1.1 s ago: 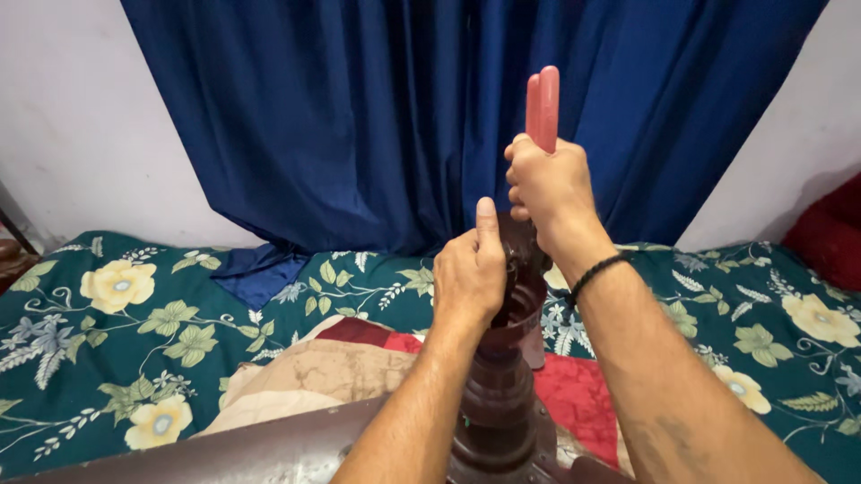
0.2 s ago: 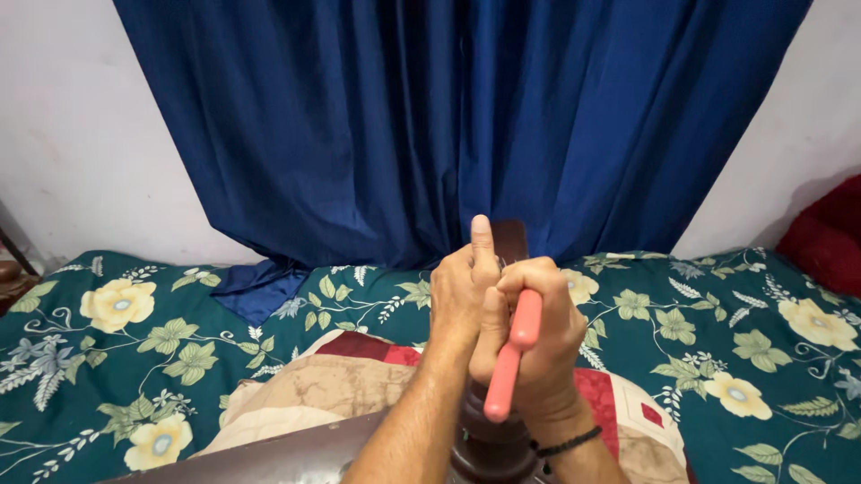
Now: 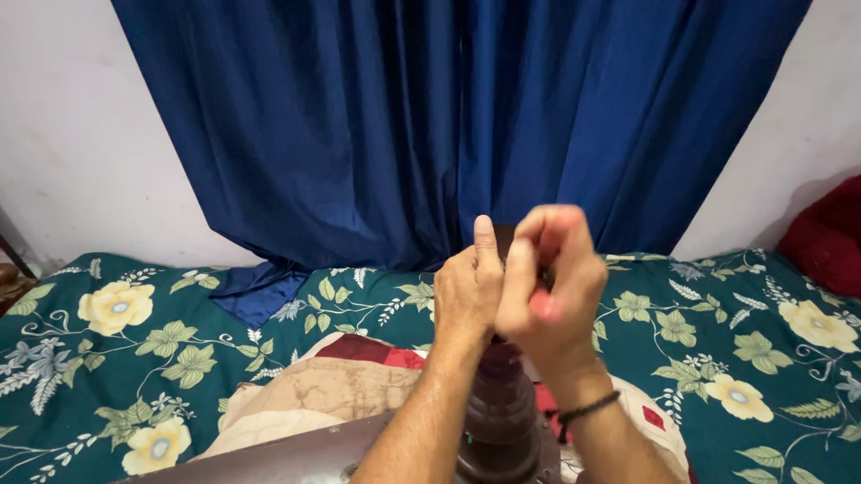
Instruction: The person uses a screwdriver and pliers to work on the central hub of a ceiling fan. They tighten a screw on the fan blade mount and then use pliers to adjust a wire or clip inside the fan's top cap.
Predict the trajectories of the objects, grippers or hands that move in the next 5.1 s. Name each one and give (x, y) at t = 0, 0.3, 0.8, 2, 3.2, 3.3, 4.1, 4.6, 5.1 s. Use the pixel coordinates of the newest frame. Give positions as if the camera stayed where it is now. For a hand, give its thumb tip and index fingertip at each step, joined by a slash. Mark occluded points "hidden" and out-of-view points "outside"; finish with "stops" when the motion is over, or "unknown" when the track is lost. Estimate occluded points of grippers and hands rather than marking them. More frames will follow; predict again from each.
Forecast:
red-handled pliers: (545, 266) (528, 194) (558, 208) (525, 194) (592, 287) (591, 259) (560, 189) (540, 306) (519, 212)
right hand: (525, 234)/(525, 235) (507, 172)/(498, 184) (533, 186)/(524, 186) (508, 165)/(508, 174) (563, 244)/(575, 239) (561, 228)/(568, 224) (534, 158)/(533, 150) (521, 257)/(534, 250) (494, 184)/(492, 194)

